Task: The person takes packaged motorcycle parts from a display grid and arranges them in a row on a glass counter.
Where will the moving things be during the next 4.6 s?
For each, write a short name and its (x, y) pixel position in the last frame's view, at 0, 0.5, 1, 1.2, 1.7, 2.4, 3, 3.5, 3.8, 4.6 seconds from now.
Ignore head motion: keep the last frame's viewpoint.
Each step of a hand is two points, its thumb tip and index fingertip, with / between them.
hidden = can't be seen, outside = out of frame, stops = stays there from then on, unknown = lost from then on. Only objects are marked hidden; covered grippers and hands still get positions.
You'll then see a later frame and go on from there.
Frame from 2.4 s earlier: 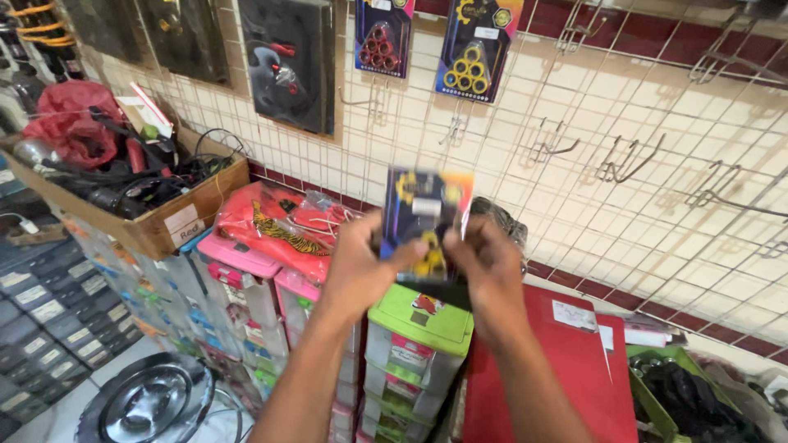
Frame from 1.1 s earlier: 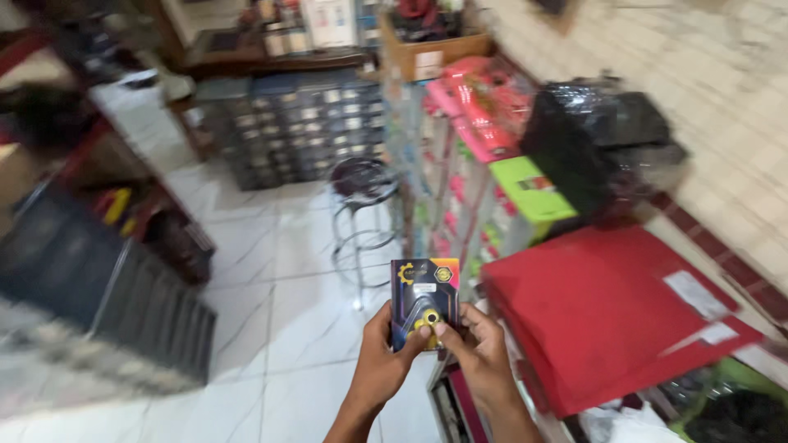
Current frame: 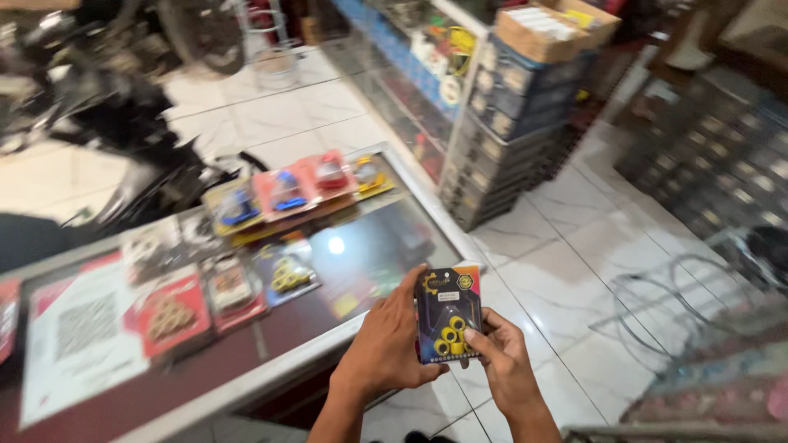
blister pack of yellow roller weights: (447, 314) (377, 336) (230, 422) outside outside outside outside outside outside outside
left hand: (441, 372)/(423, 279) (390, 393)/(326, 308) outside outside outside outside outside outside outside outside
right hand: (467, 333)/(459, 324) (393, 344)/(390, 293) (244, 429)/(234, 355) outside/(153, 408) outside outside outside outside outside outside

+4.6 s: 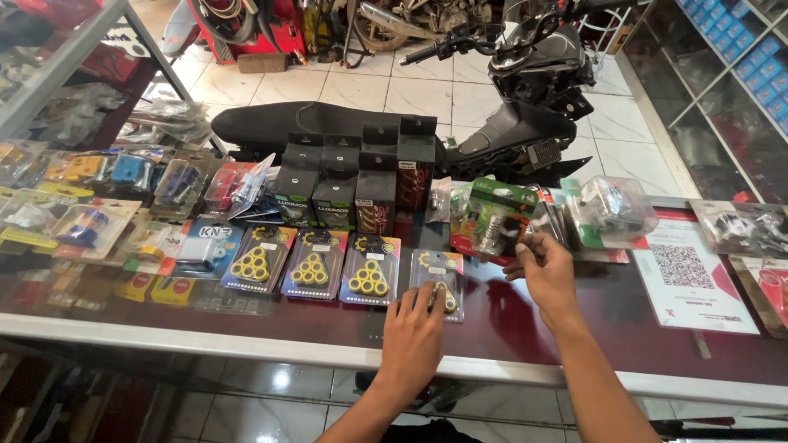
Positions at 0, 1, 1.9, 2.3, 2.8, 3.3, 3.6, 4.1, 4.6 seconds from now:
blister pack of yellow roller weights: (436, 284) (439, 275) (427, 267) (428, 266) (426, 267) (426, 265) (431, 266) (431, 266) hidden
green and red light bulb pack: (495, 221) (484, 228) (502, 237) stops
left hand: (430, 327)/(438, 290) (380, 313)/(405, 278) (429, 307)/(439, 276) (430, 302)/(439, 275) (399, 303)/(398, 276) (395, 298)/(397, 275) (409, 305)/(405, 272) (541, 345)/(551, 313) outside
right hand: (518, 245)/(515, 243) (507, 246)/(506, 244) (524, 257)/(522, 252) (524, 255)/(527, 248) (439, 309)/(440, 272) (436, 300)/(428, 276) (440, 306)/(439, 272) (553, 350)/(572, 316) outside

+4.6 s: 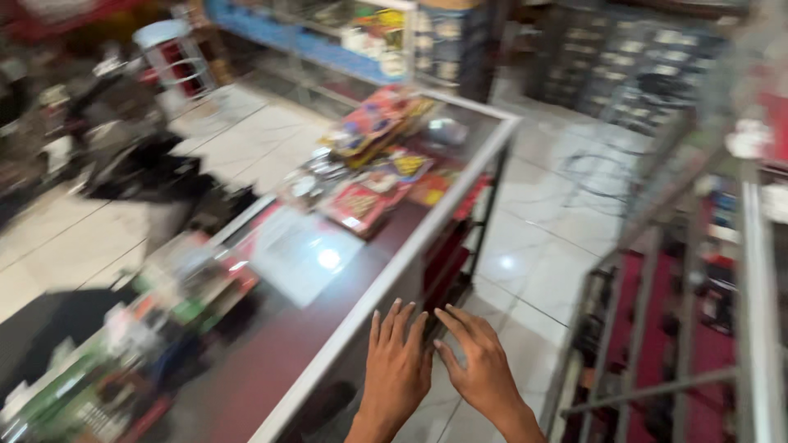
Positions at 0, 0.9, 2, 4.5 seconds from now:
left hand: (429, 348)/(422, 313) (616, 185)/(643, 171) (746, 73)/(751, 70) outside
right hand: (438, 346)/(439, 310) (656, 196)/(662, 184) (771, 76)/(779, 71) outside

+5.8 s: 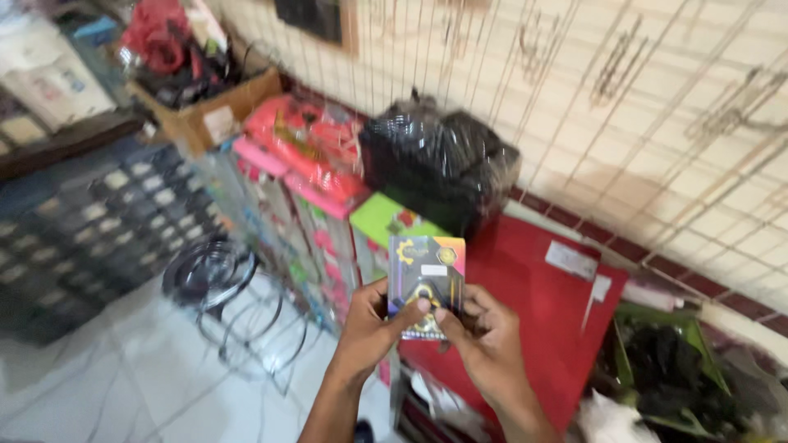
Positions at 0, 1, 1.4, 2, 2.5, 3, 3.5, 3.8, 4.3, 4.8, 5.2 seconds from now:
blister pack of yellow roller weights: (426, 287) outside outside hidden hidden hidden hidden hidden hidden hidden hidden
left hand: (425, 304)/(427, 294) outside outside unknown
right hand: (439, 316)/(438, 297) outside outside unknown

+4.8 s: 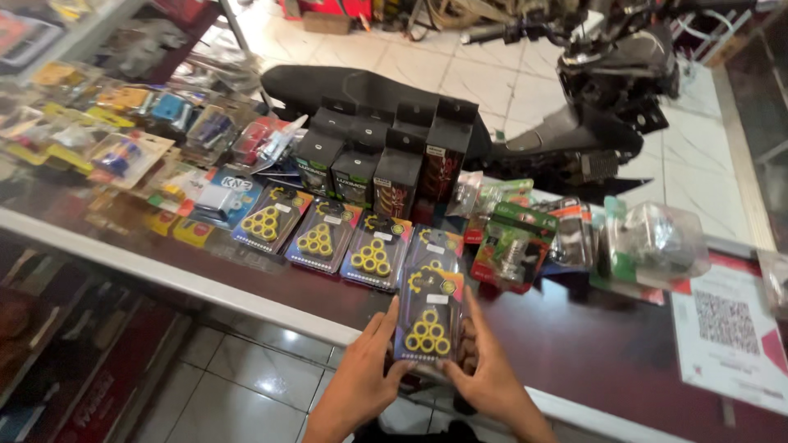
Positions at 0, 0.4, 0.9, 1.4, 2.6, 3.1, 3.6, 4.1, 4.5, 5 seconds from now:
blister pack of yellow roller weights: (430, 317) (432, 281) (437, 262) (435, 259) (448, 265) hidden hidden hidden hidden hidden
left hand: (410, 367)/(394, 298) (405, 326)/(402, 265) (413, 300)/(416, 251) (416, 294)/(413, 260) (564, 389)/(583, 354) outside outside outside outside unknown
right hand: (442, 365)/(468, 284) (427, 333)/(478, 268) (438, 308)/(480, 254) (439, 300)/(470, 261) (572, 393)/(604, 362) outside outside outside outside unknown

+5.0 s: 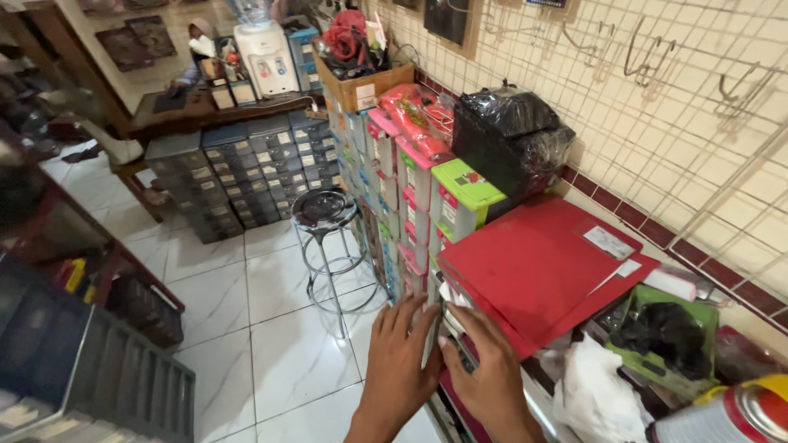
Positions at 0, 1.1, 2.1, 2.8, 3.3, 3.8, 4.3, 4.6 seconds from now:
blister pack of yellow roller weights: hidden outside outside outside outside outside (429, 97) (395, 169)
left hand: (435, 351)/(436, 306) (481, 98)/(489, 68) outside outside outside outside (430, 115)/(433, 112) (397, 180)/(395, 182)
right hand: (445, 341)/(453, 305) (479, 102)/(495, 74) outside outside outside outside (433, 123)/(441, 111) (400, 191)/(401, 179)

